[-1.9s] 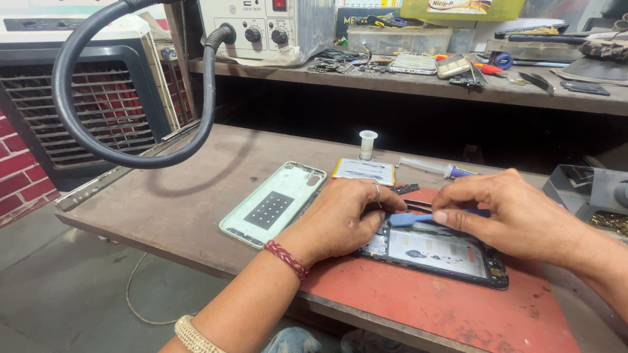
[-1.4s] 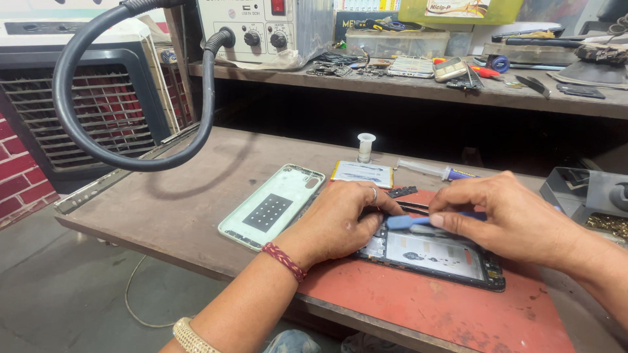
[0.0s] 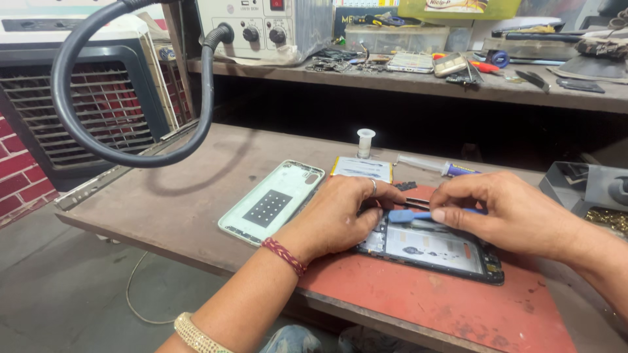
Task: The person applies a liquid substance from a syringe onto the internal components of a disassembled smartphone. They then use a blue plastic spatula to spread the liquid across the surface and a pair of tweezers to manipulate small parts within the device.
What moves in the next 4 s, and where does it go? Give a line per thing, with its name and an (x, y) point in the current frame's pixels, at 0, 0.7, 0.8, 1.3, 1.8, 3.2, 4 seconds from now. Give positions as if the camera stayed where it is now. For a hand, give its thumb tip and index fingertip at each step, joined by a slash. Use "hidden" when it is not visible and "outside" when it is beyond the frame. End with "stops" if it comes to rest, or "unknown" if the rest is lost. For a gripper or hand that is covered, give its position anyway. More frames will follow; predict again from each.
blue plastic spatula: (431, 215) (429, 220) (427, 230) (430, 220) (429, 222) (440, 212) (435, 219)
right hand: (434, 217)/(430, 212) (438, 225)/(432, 224) (433, 236)/(428, 230) (434, 222)/(434, 220) (437, 225)/(429, 224) (440, 212)/(442, 205) (437, 220)/(434, 214)

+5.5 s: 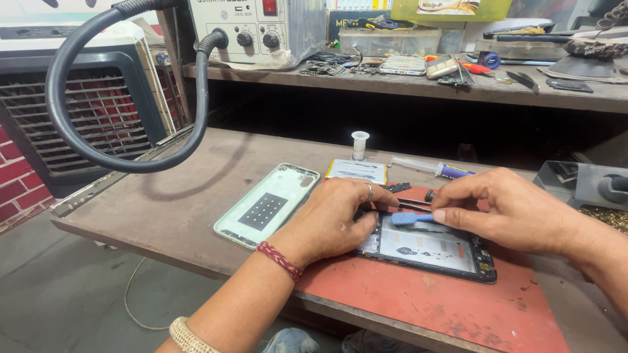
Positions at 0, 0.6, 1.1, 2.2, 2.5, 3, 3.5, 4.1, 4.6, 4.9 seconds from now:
left hand: (371, 217)/(395, 204) (373, 211)/(397, 204) (386, 217)/(400, 206) (383, 214)/(403, 210) (382, 215)/(402, 209) (382, 212)/(402, 209) stops
right hand: (432, 218)/(433, 212) (440, 223)/(443, 220) (437, 223)/(439, 218) (441, 223)/(439, 222) (437, 218)/(440, 219) (440, 217)/(447, 218) (438, 219)/(446, 225) (440, 218)/(445, 221) (437, 228)/(437, 222) (440, 216)/(446, 212)

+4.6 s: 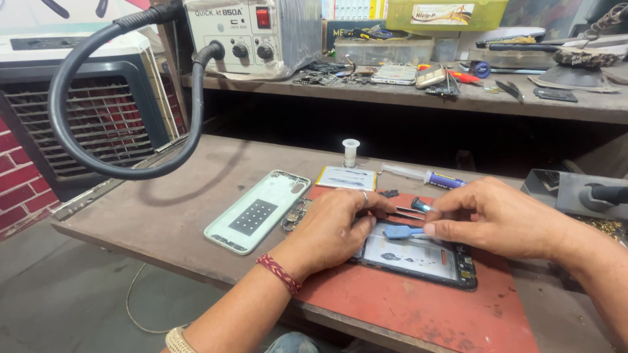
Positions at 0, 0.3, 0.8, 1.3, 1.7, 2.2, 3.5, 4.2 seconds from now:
blue plastic spatula: (422, 230) (423, 220) (429, 224) (433, 228) (433, 228) (443, 222) (452, 226) (461, 213)
left hand: (370, 219)/(391, 209) (368, 215)/(390, 207) (381, 222)/(400, 210) (382, 224)/(398, 213) (381, 222)/(397, 213) (383, 225)/(402, 218) (399, 227)/(408, 219) (397, 227)/(406, 221)
right hand: (424, 233)/(425, 227) (428, 221)/(435, 218) (432, 225)/(444, 229) (441, 227)/(452, 232) (440, 229)/(445, 231) (445, 222)/(453, 230) (457, 227)/(462, 232) (468, 214)/(474, 226)

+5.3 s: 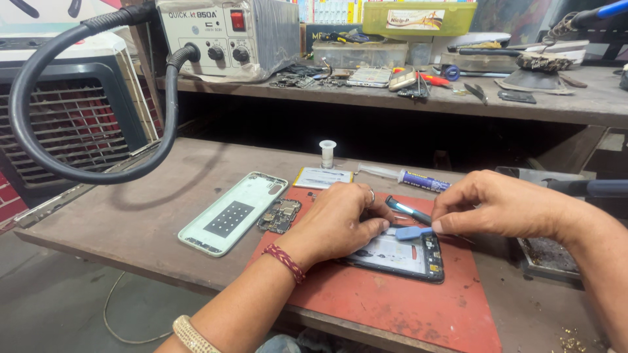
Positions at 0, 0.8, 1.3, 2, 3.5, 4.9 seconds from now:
blue plastic spatula: (430, 230) (434, 246) (394, 242) (361, 203) (363, 209) (359, 220)
left hand: (382, 225)/(388, 217) (376, 229)/(380, 214) (341, 216)/(344, 201) (318, 218)/(339, 202) (317, 217)/(333, 208) (319, 217)/(332, 209)
right hand: (438, 231)/(441, 239) (441, 246)/(440, 252) (398, 245)/(401, 244) (356, 201)/(357, 198) (359, 206)/(358, 196) (355, 218)/(360, 208)

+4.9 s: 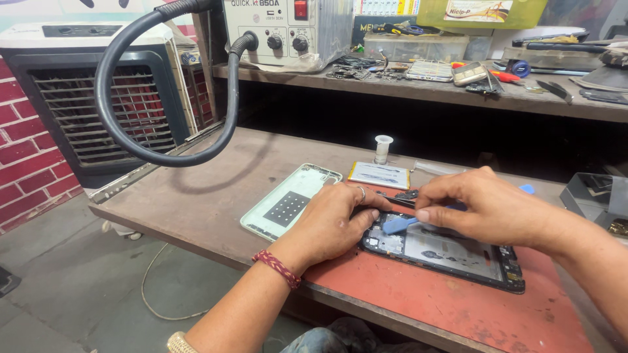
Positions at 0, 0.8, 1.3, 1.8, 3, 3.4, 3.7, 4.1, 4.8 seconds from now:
blue plastic spatula: (416, 220) (413, 216) (419, 217) (427, 209) (419, 206) (425, 190) (432, 180) (433, 185) (443, 213)
black metal tweezers: (400, 202) (400, 202) (400, 202) (400, 202) (400, 202) (400, 202) (400, 202) (421, 199) (397, 164)
left hand: (374, 214)/(388, 207) (374, 213)/(389, 205) (373, 212)/(388, 205) (372, 214)/(391, 206) (370, 215)/(394, 205) (374, 211)/(388, 203) (371, 199)/(384, 190) (375, 192)/(385, 191) (345, 144)/(347, 143)
right hand: (413, 217)/(415, 208) (413, 217)/(417, 210) (417, 217)/(416, 208) (429, 213)/(427, 203) (416, 208)/(420, 199) (425, 190)/(431, 188) (432, 181)/(437, 179) (429, 193)/(435, 183) (442, 178)/(421, 172)

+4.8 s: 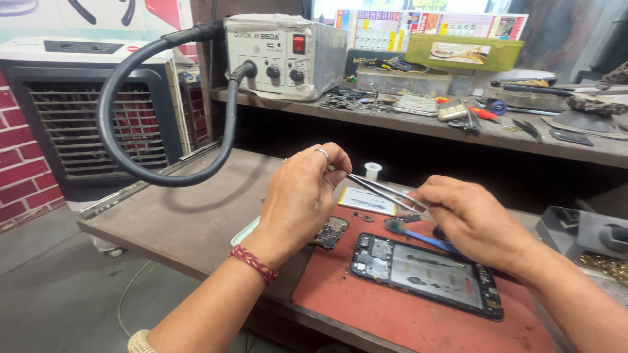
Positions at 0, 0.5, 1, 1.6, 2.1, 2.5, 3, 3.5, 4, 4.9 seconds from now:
black metal tweezers: (387, 192) (382, 193) (398, 192) (404, 200) (403, 201) stops
left hand: (339, 170)/(341, 169) (351, 171)/(354, 170) (371, 181)/(372, 168) (373, 236)/(373, 230) stops
right hand: (428, 206)/(409, 199) (393, 218)/(391, 194) (394, 213)/(394, 211) (393, 217)/(391, 212) stops

